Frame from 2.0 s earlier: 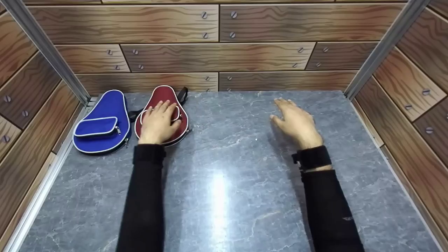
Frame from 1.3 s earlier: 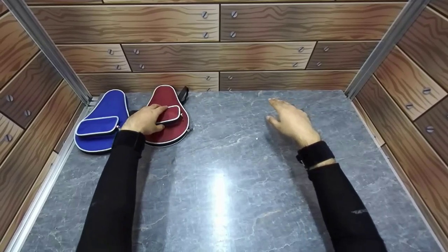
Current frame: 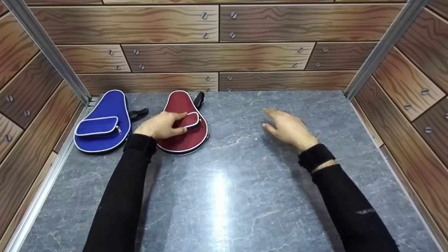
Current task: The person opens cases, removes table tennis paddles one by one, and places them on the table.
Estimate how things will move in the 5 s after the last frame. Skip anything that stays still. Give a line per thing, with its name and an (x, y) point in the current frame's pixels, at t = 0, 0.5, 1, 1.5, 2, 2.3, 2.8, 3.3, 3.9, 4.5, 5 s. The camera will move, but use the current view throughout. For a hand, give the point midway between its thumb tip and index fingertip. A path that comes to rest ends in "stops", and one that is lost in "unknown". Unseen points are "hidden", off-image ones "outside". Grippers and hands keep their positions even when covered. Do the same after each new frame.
red paddle case with white trim: (181, 125) (189, 128) (196, 130) (205, 131) (213, 132) (215, 133) (215, 132) (215, 132) (217, 130) stops
left hand: (195, 125) (202, 130) (210, 130) (219, 131) (226, 132) (228, 132) (228, 132) (229, 132) (231, 128) stops
right hand: (269, 121) (268, 123) (263, 126) (258, 132) (252, 140) (248, 143) (250, 144) (256, 144) (257, 140) (257, 143) (254, 152)

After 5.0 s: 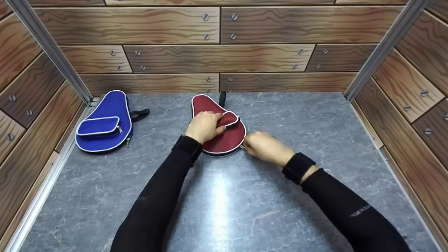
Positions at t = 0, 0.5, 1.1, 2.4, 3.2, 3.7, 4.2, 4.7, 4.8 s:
left hand: (230, 125) (230, 125) (229, 129) (223, 134) stops
right hand: (254, 152) (251, 155) (256, 149) (264, 132) (264, 131) (263, 133) (264, 136) (263, 142) (264, 144)

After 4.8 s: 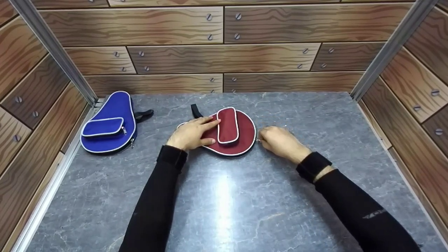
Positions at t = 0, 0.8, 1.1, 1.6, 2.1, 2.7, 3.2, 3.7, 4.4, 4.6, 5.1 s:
red paddle case with white trim: (223, 132) (222, 132) (222, 133) (223, 133) (226, 134) (230, 136) (230, 136) (227, 140) (225, 140) (225, 138) (223, 136)
right hand: (268, 144) (260, 155) (263, 152) (267, 145) (273, 136) (274, 128) (268, 124) (264, 126) (265, 130) (265, 131) (261, 133)

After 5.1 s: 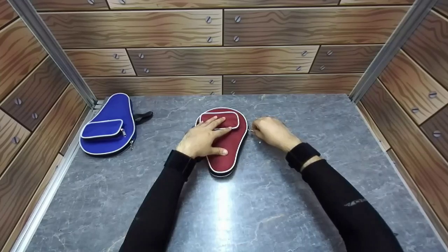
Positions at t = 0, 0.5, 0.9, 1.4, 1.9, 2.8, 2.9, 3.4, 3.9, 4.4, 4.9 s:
red paddle case with white trim: (222, 138) (220, 137) (220, 137) (220, 137) (220, 137) (220, 137) (220, 137) (219, 137) (216, 135) (216, 131) (215, 130)
right hand: (261, 135) (258, 138) (256, 140) (255, 143) (254, 146) (249, 160) (249, 161) (252, 162) (259, 152) (263, 140) (264, 139)

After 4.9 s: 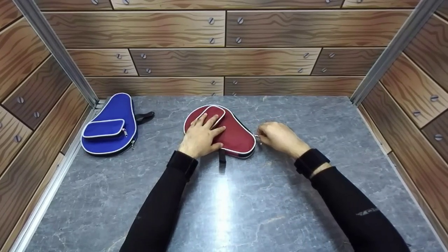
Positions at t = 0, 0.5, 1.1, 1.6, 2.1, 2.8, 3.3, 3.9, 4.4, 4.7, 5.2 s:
red paddle case with white trim: (216, 131) (216, 131) (216, 131) (216, 131) (216, 130) (216, 131) (229, 138) (236, 146) (235, 144) stops
right hand: (265, 140) (267, 146) (266, 155) (258, 162) (251, 163) (253, 150) (260, 137) (264, 141) (261, 143) (261, 144) (267, 144)

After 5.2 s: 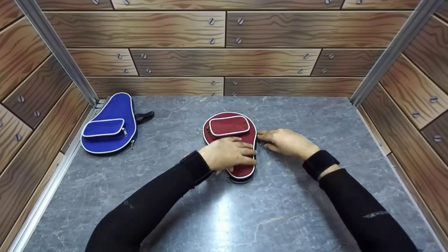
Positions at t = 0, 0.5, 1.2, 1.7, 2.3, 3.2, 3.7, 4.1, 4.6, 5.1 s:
red paddle case with white trim: (232, 143) (232, 144) (232, 137) (226, 137) (217, 137) (202, 134) stops
left hand: (252, 168) (250, 172) (243, 161) (228, 157) (212, 148) (198, 147) stops
right hand: (266, 144) (267, 144) (269, 143) (269, 143) (268, 143) (258, 141) (256, 138) (248, 137) (234, 147) (231, 154)

